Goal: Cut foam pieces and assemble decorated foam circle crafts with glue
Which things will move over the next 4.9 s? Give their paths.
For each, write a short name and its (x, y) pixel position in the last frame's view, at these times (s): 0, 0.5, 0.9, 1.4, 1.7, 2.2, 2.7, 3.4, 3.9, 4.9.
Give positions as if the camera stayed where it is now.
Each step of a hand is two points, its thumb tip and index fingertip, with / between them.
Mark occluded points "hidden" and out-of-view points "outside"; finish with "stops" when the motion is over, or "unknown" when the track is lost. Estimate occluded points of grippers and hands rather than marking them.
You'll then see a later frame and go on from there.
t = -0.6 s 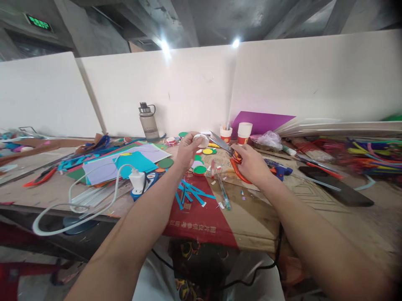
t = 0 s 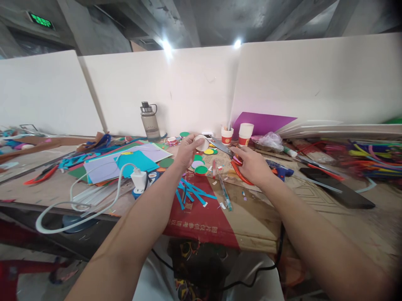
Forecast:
orange-handled scissors: (232, 155) (231, 155) (230, 156) (233, 154) (231, 153) (231, 156) (231, 157) (229, 157) (235, 159) (238, 167)
small white round craft piece: (202, 143) (201, 143) (199, 143) (204, 143) (207, 145) (203, 144) (203, 145) (201, 145) (205, 145) (213, 156)
left hand: (205, 139)/(203, 139) (206, 139)/(203, 141) (206, 139)/(202, 142) (209, 142)/(203, 141) (214, 146)/(209, 145) (208, 140)/(205, 141) (208, 143)/(205, 143) (208, 143)/(206, 143) (210, 144)/(207, 143) (221, 154)/(218, 157)
right hand: (235, 161)/(229, 149) (236, 160)/(229, 150) (235, 161)/(227, 152) (232, 159)/(228, 150) (225, 158)/(224, 147) (234, 161)/(226, 151) (235, 162)/(226, 153) (235, 162)/(227, 153) (235, 164)/(232, 160) (245, 156)/(245, 158)

